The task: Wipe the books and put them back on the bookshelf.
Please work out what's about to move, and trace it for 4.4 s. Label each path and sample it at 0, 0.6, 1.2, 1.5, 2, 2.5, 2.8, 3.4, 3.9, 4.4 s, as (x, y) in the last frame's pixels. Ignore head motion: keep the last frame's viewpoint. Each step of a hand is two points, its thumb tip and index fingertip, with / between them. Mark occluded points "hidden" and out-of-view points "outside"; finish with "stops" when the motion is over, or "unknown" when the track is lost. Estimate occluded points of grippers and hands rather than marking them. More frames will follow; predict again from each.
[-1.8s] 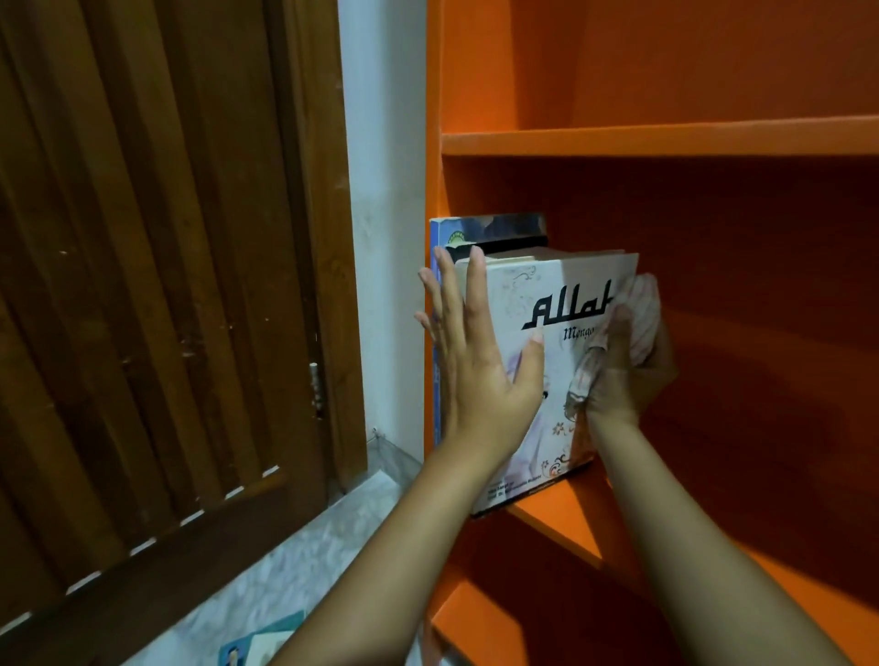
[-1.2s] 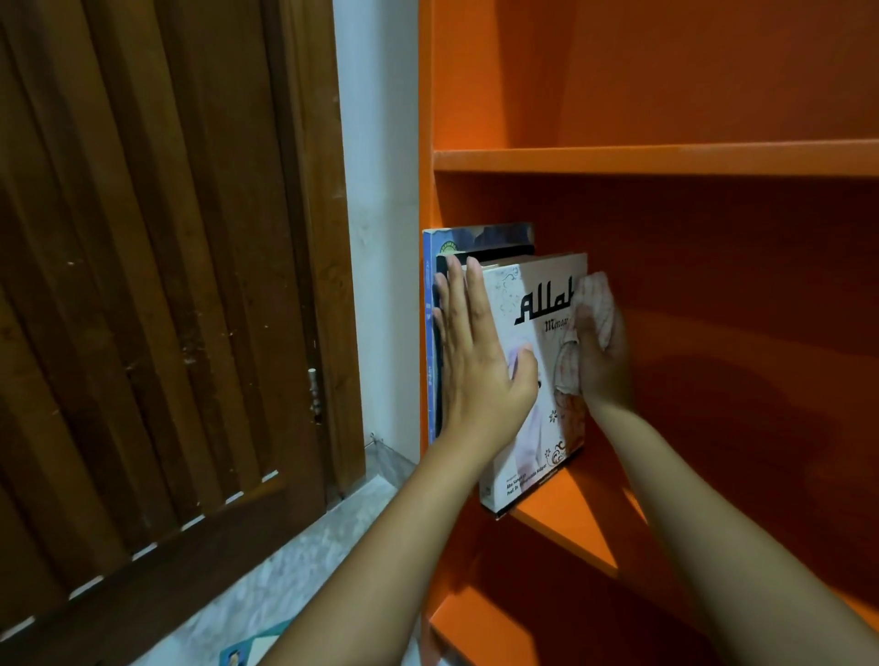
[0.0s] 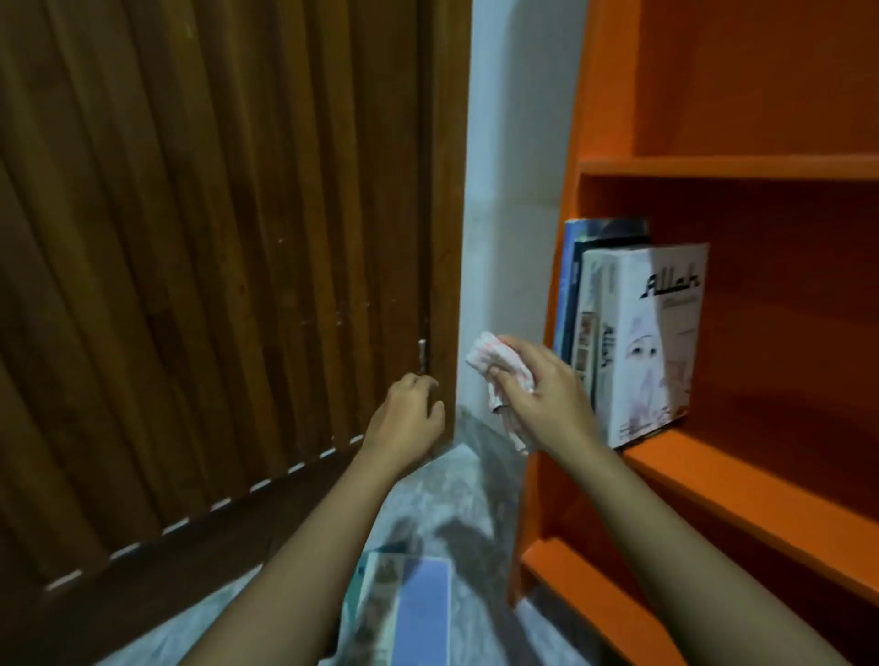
pink and white checked cloth: (500, 373) (426, 629) (434, 614) (446, 535) (491, 424) (525, 325) (460, 345) (478, 398) (493, 417) (514, 447)
lavender garden book titled kolam hias: (401, 611) (393, 611) (393, 597) (380, 515) (389, 421) (416, 421) (436, 416) (388, 376) (387, 375) (423, 405)
left hand: (440, 395)/(435, 378) (352, 623)/(350, 621) (358, 642)/(351, 608) (341, 519)/(333, 500) (339, 406)/(332, 368) (367, 397)/(361, 355) (384, 395)/(375, 353) (358, 366)/(341, 329) (334, 373)/(321, 332) (346, 392)/(342, 353)
right hand: (498, 370)/(493, 341) (417, 609)/(424, 638) (431, 598)/(433, 593) (446, 534)/(441, 507) (481, 410)/(487, 388) (533, 305)/(540, 305) (466, 333)/(474, 310) (477, 387)/(485, 376) (494, 393)/(499, 376) (492, 418)/(509, 391)

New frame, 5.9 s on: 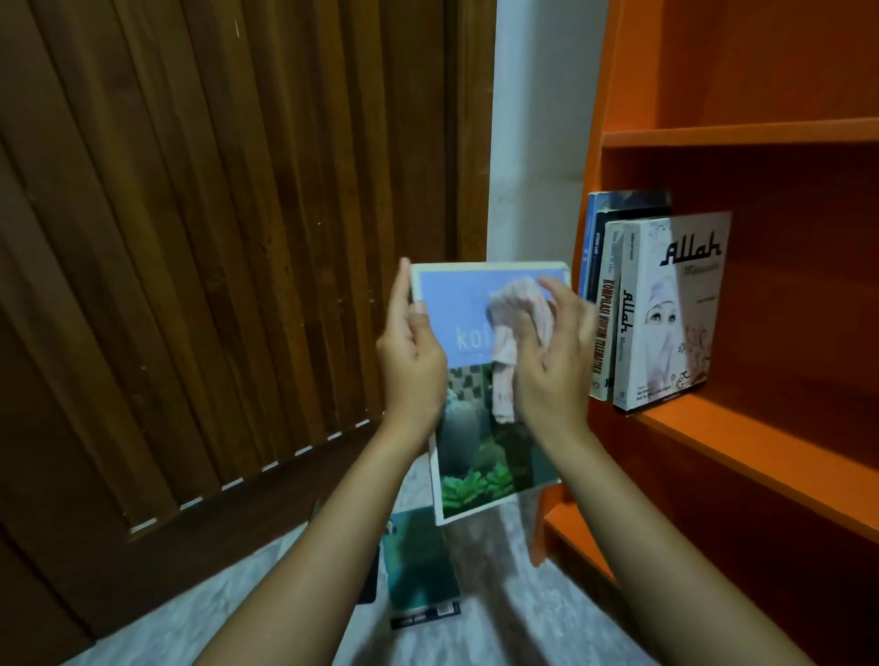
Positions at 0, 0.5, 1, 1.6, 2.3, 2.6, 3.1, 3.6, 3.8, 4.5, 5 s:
pink and white checked cloth: (515, 336) (473, 348) (517, 408) (509, 428) (762, 331) (760, 348) (705, 334) (716, 343) (727, 324) (452, 491) (441, 588)
lavender garden book titled kolam hias: (490, 384) (505, 382) (455, 369) (442, 369) (694, 333) (708, 337) (676, 323) stops
teal book with red title: (420, 560) (420, 560) (420, 560) (420, 560) (420, 560) (420, 560) (420, 560) (420, 560) (420, 560) (420, 560) (408, 543)
left hand: (417, 306)/(402, 262) (415, 304)/(404, 267) (376, 302)/(363, 271) (359, 308)/(346, 275) (650, 262)/(609, 210) (698, 283)/(646, 226) (681, 291)/(627, 233) (673, 298)/(640, 231) (661, 282)/(634, 216) (385, 468)/(385, 455) (388, 574)/(384, 567)
right hand: (519, 311)/(530, 278) (487, 339)/(483, 318) (523, 395)/(524, 379) (514, 407)/(518, 382) (783, 290)/(795, 264) (782, 312)/(798, 293) (716, 301)/(721, 288) (725, 313)/(731, 298) (738, 289)/(743, 273) (440, 470)/(440, 468) (435, 558)/(442, 557)

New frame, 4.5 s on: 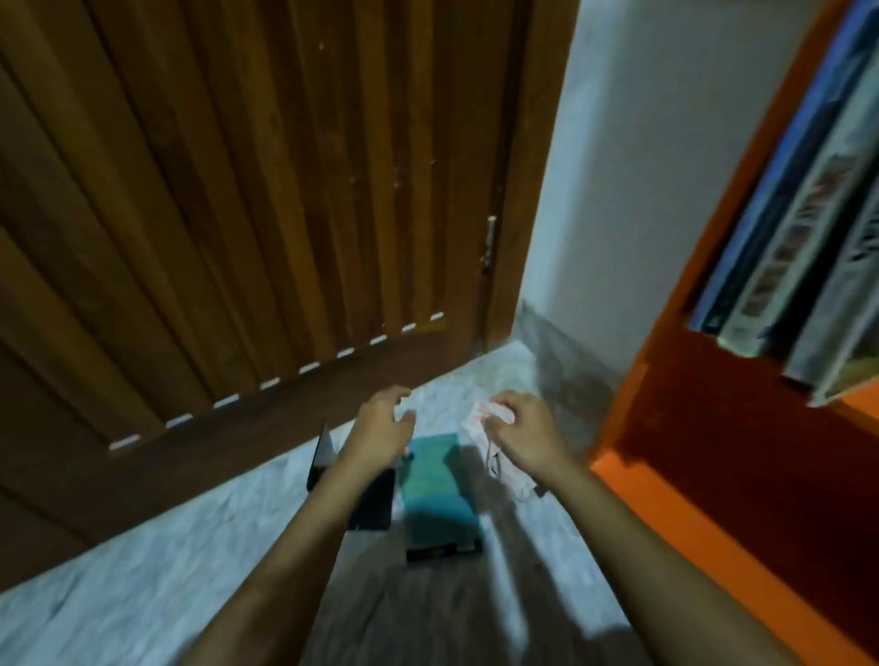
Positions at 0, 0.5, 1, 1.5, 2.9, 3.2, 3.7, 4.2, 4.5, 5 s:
pink and white checked cloth: (496, 444) (463, 525) (454, 516) (455, 479) (440, 479) (556, 423) (610, 430) (577, 469) (549, 476) (539, 334)
teal book with red title: (438, 490) (434, 486) (425, 482) (413, 437) (423, 303) (446, 329) (515, 329) (525, 379) (509, 373) (594, 486)
left hand: (412, 409)/(410, 390) (405, 506)/(401, 496) (399, 489)/(390, 477) (378, 428)/(379, 401) (346, 306)/(308, 259) (351, 309)/(321, 248) (404, 281)/(386, 211) (515, 283)/(464, 201) (483, 280)/(432, 229) (442, 236)/(434, 156)
right hand: (484, 418)/(481, 412) (458, 494)/(464, 491) (452, 488)/(457, 487) (453, 452)/(450, 444) (450, 450)/(445, 415) (558, 370)/(565, 324) (602, 368)/(596, 349) (577, 416)/(562, 396) (533, 466)/(525, 447) (559, 238)/(564, 205)

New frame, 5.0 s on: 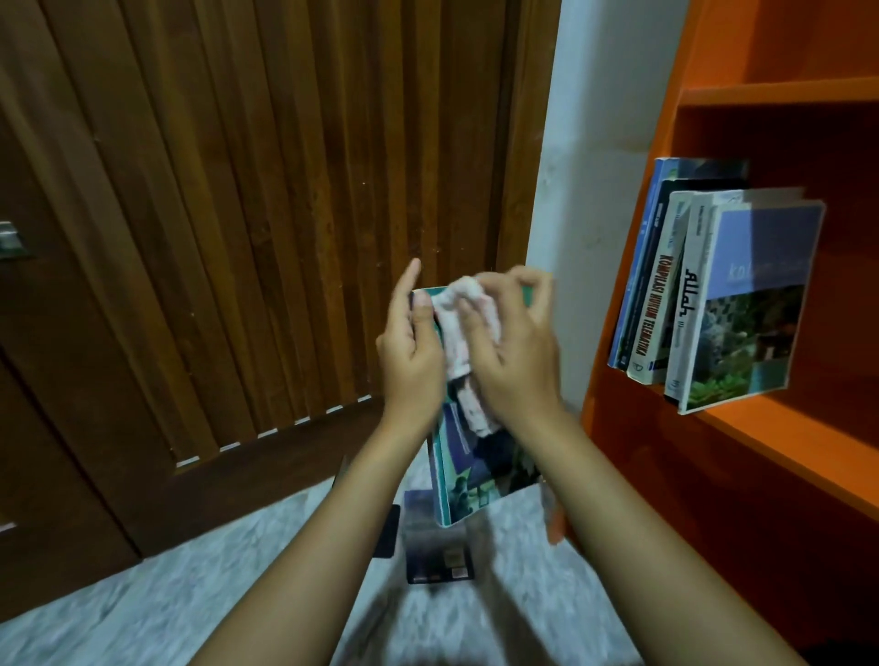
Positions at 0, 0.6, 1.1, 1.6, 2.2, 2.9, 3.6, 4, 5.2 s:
pink and white checked cloth: (464, 343) (505, 381) (475, 438) (722, 395) (813, 369) (769, 366) (616, 323) (475, 477) (462, 555)
teal book with red title: (481, 405) (446, 369) (421, 353) (664, 360) (774, 340) (736, 327) (762, 320) stops
blue paperback novel: (438, 541) (438, 541) (438, 541) (438, 541) (438, 541) (438, 541) (438, 541) (438, 541) (426, 503)
left hand: (419, 298)/(417, 263) (362, 281)/(380, 274) (323, 292)/(336, 282) (638, 243)/(669, 230) (823, 257)/(756, 194) (747, 298)/(737, 221) (556, 285)/(542, 234) (412, 422)/(400, 396) (415, 541)/(409, 531)
right hand: (468, 299)/(475, 285) (517, 337)/(522, 341) (474, 410)/(477, 408) (736, 332)/(737, 320) (838, 318)/(851, 316) (792, 328)/(801, 317) (621, 271)/(628, 262) (476, 450)/(478, 443) (449, 527)/(455, 517)

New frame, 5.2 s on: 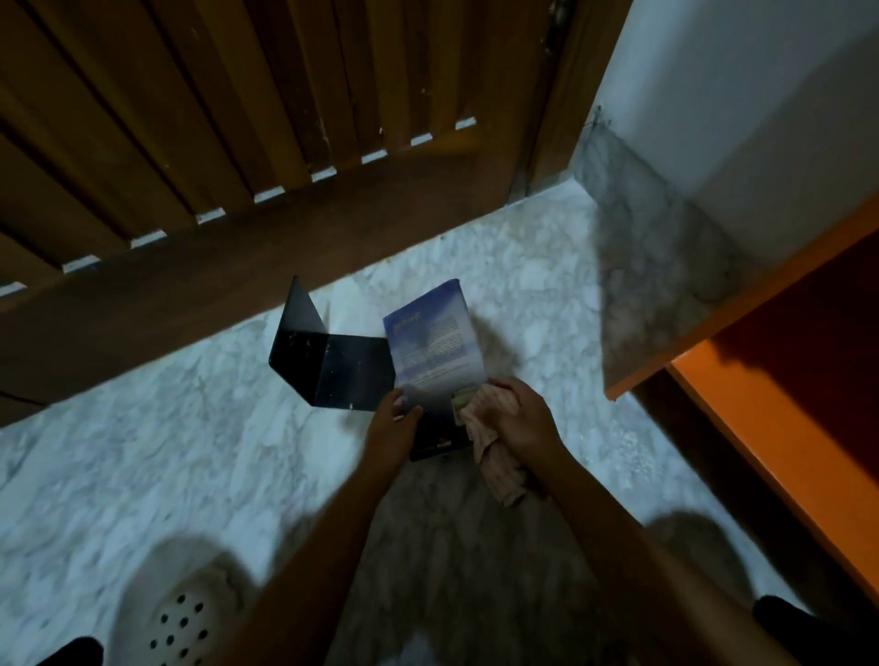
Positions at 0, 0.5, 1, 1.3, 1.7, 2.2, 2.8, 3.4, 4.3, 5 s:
pink and white checked cloth: (492, 439) (704, 447) hidden hidden hidden hidden hidden hidden hidden hidden
blue paperback novel: (437, 368) (505, 240) hidden hidden hidden hidden hidden hidden hidden hidden
left hand: (419, 407)/(410, 389) (366, 193)/(334, 102) unknown
right hand: (473, 400)/(482, 381) (627, 379)/(650, 302) unknown

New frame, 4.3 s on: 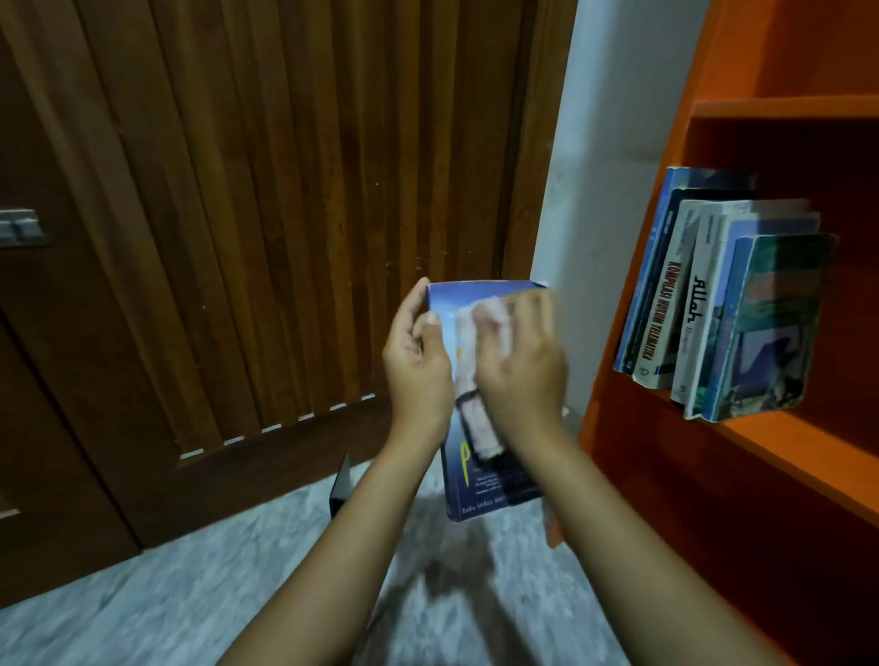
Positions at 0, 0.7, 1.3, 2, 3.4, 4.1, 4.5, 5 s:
pink and white checked cloth: (478, 371) (466, 453) (758, 394) (819, 372) (624, 335) (428, 499) (424, 537) (459, 452)
blue paperback novel: (488, 398) (481, 351) (723, 346) (798, 325) (794, 319) hidden hidden hidden
black metal bookend: (341, 490) (341, 490) (341, 490) (341, 490) (341, 490) (341, 490) (364, 424) (355, 344)
left hand: (433, 310)/(426, 274) (411, 300)/(405, 270) (654, 249)/(646, 208) (784, 290)/(752, 229) (567, 283)/(552, 240) (357, 465)/(347, 445) (341, 482)/(345, 447) (366, 400)/(371, 382)
right hand: (490, 312)/(498, 318) (469, 407)/(479, 399) (778, 316)/(778, 293) (837, 317)/(844, 302) (630, 278)/(615, 270) (405, 494)/(413, 471) (411, 519)/(418, 511) (448, 428)/(448, 425)

